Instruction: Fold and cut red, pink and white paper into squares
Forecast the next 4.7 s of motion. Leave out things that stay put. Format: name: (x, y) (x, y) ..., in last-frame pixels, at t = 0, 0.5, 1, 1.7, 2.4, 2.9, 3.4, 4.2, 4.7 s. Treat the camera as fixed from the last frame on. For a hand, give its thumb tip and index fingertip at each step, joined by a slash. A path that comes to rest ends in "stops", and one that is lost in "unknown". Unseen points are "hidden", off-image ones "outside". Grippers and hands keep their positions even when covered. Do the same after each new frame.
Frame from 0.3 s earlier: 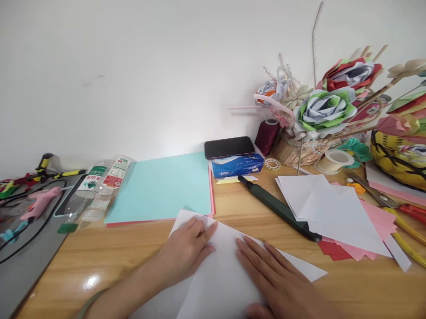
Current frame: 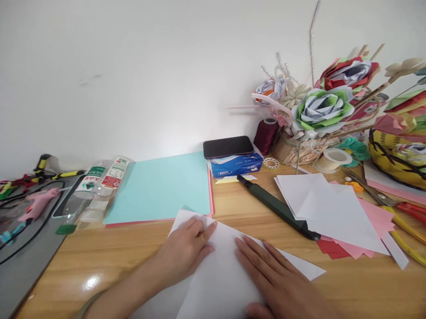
large folded white paper sheet: (225, 275) (226, 274) (224, 275) (209, 281) (218, 279) (214, 276) (207, 273) (193, 282) (193, 281)
left hand: (212, 245)/(219, 226) (217, 268)/(220, 225) (215, 265)/(220, 225) (207, 242)/(215, 225) (215, 251)/(214, 226) (214, 254)/(216, 224) outside/(281, 295) outside outside
right hand: (246, 300)/(236, 252) outside/(235, 255) outside/(304, 261) outside/(214, 275) outside outside/(314, 284) outside/(274, 303) outside/(275, 300) outside/(276, 304)

